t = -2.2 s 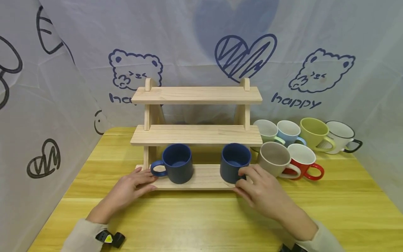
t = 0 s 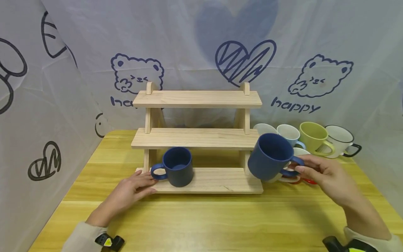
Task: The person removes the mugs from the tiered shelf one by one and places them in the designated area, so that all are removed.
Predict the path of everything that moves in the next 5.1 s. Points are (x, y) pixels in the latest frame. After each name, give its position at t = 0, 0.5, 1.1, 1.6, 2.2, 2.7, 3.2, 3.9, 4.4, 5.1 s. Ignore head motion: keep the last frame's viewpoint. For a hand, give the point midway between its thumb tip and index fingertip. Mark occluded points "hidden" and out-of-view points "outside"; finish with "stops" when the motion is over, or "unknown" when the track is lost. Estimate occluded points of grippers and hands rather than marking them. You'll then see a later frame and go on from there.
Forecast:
dark blue mug: (270, 157) (295, 148) (336, 148) (346, 149) (338, 157) (332, 162) (328, 166) stops
right hand: (287, 162) (311, 155) (351, 156) (357, 157) (346, 162) (339, 168) (333, 175) (332, 175) (334, 165) (290, 166)

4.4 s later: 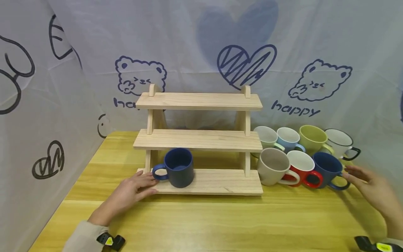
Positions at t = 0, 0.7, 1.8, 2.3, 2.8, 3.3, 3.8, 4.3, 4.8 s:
dark blue mug: (179, 167) (179, 167) (179, 167) (179, 167) (179, 167) (180, 163) (181, 163) (185, 164) (191, 164)
right hand: (334, 168) (290, 167) (215, 186) (187, 189) (159, 190) (148, 181) (150, 178) (158, 183) (175, 187)

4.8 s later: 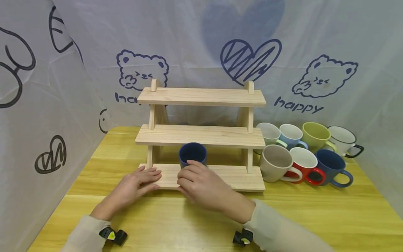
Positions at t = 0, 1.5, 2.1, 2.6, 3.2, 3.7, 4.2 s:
dark blue mug: (193, 160) (204, 163) (208, 165) (222, 161) (244, 150) (273, 142) (311, 139)
right hand: (178, 183) (217, 168) (223, 166) (237, 163) (261, 155) (291, 149) (328, 146)

